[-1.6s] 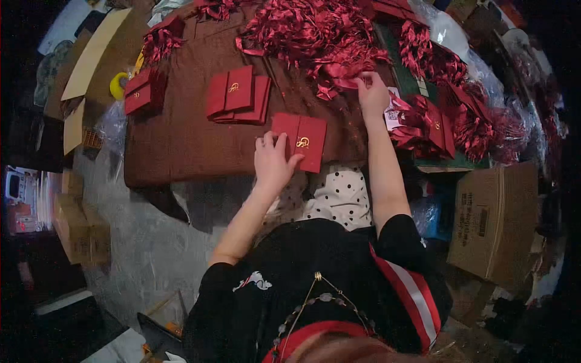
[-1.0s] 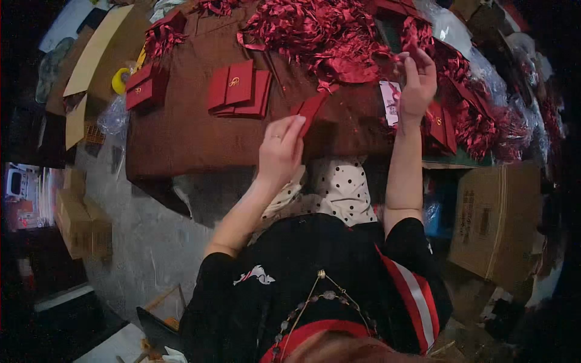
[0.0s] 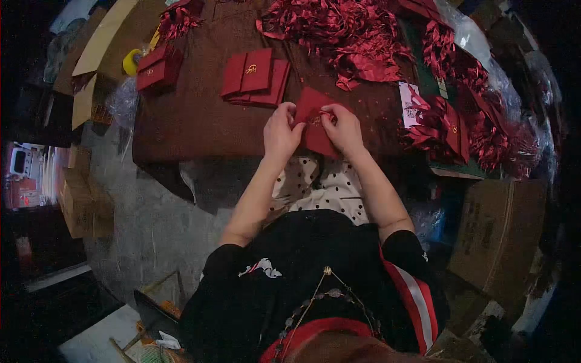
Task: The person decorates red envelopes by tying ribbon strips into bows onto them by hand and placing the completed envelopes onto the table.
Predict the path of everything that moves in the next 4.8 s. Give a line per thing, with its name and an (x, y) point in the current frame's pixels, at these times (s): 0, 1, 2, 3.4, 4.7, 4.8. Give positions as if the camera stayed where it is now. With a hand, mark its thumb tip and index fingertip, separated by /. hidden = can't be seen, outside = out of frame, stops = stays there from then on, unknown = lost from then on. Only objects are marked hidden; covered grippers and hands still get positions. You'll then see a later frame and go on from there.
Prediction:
red envelope with gold logo: (317, 123) (321, 127) (331, 128) (330, 117) (327, 111) (327, 111)
red satin ribbon strip: hidden hidden hidden (328, 102) (314, 99) (314, 99)
left hand: (302, 123)/(292, 107) (305, 122)/(294, 110) (311, 121)/(307, 104) (313, 133)/(298, 114) (306, 132)/(297, 120) (306, 132)/(297, 120)
right hand: (324, 115)/(326, 111) (316, 111)/(317, 103) (314, 109)/(316, 107) (376, 110)/(371, 98) (311, 124)/(312, 118) (310, 126)/(311, 121)

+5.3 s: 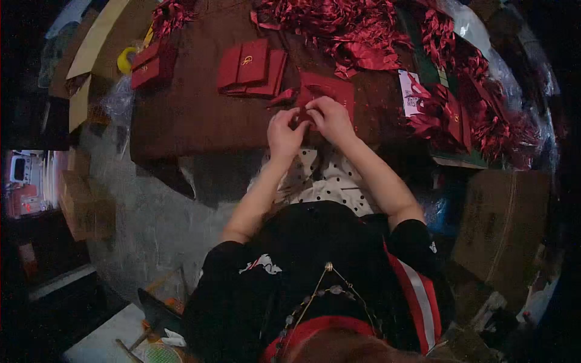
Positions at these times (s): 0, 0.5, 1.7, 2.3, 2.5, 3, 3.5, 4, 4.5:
red envelope with gold logo: (327, 100) (326, 101) (329, 105) (332, 117) (329, 133) (329, 118) (314, 116) (309, 117) (309, 117)
red satin ribbon strip: (313, 89) (314, 90) (287, 120) (298, 112) (295, 113) (289, 116) (281, 119) (264, 118) hidden
red satin ribbon strip: hidden hidden (344, 71) (344, 70) (342, 65) (338, 79) (333, 83) (343, 91) (343, 93)
left hand: (305, 122)/(297, 112) (306, 123)/(295, 110) (251, 127)/(248, 127) (306, 149)/(315, 134) (287, 143)/(296, 131) (324, 102)/(322, 78) (327, 127)/(327, 119) (300, 119)/(280, 102) (299, 115)/(285, 99)
right hand: (310, 112)/(311, 107) (310, 113)/(313, 110) (320, 120)/(335, 107) (348, 79)/(351, 75) (354, 85)/(356, 79) (372, 103)/(378, 100) (332, 123)/(334, 115) (316, 102)/(318, 96) (302, 103)/(303, 99)

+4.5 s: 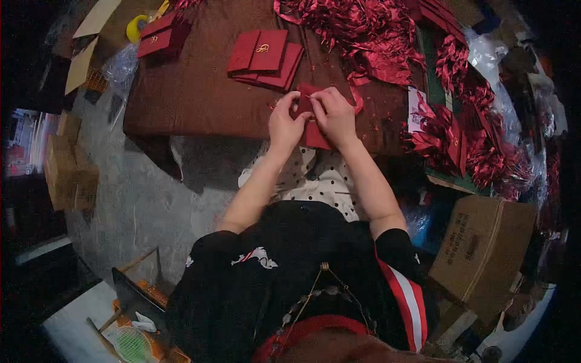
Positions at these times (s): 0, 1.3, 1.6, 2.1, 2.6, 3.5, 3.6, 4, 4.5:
red envelope with gold logo: (318, 116) (332, 122) (336, 118) (341, 120) (335, 111) stops
red satin ribbon strip: hidden hidden (301, 118) (283, 101) (279, 95) stops
red satin ribbon strip: (357, 99) (352, 93) (335, 96) (328, 96) (323, 92) (317, 97) stops
left hand: (307, 113)/(296, 94) (310, 106)/(312, 101) (287, 97)/(286, 96) (321, 137)/(315, 121) (313, 125)/(302, 110) stops
right hand: (313, 101)/(315, 97) (328, 106)/(335, 98) (332, 117)/(348, 116) (350, 88)/(359, 86) (357, 75)/(360, 68) (316, 122)/(319, 117) (321, 118)/(320, 114) (321, 118)/(319, 113) (318, 125)/(317, 118)

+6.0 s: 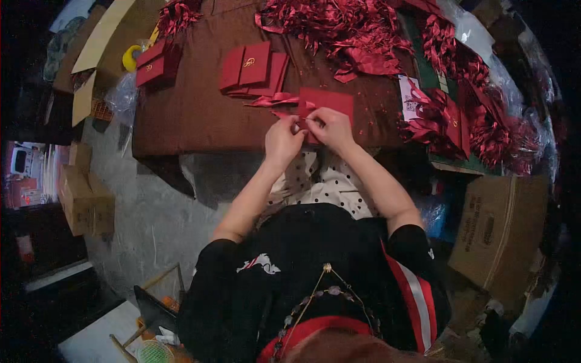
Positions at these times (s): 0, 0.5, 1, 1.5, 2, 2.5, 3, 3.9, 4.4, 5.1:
red envelope with gold logo: (325, 115) (326, 115) (325, 116) (324, 115) (325, 117) (332, 121) (338, 121) (459, 132) (454, 122) (454, 122)
red satin ribbon strip: (270, 103) (271, 104) (268, 102) (270, 103) (271, 105) (277, 101) (286, 100) hidden hidden hidden
red envelope with gold logo: (245, 65) (245, 65) (245, 65) (245, 65) (245, 65) (245, 65) (245, 65) (245, 65) (245, 65) (269, 97)
left hand: (304, 131)/(296, 117) (303, 131)/(297, 118) (299, 132)/(292, 120) (295, 127)/(291, 119) (295, 132)/(295, 122) (299, 133)/(301, 124) (284, 123)/(289, 120) (276, 134)/(278, 128) (251, 106)/(250, 96) (285, 122)/(286, 105)
right hand: (309, 121)/(311, 119) (310, 126)/(311, 122) (306, 127)/(308, 125) (305, 129)/(308, 126) (302, 130)/(305, 125) (312, 131)/(314, 126) (318, 145)/(327, 114) (469, 144)/(470, 131) (429, 124)/(427, 114) (343, 100)/(341, 96)

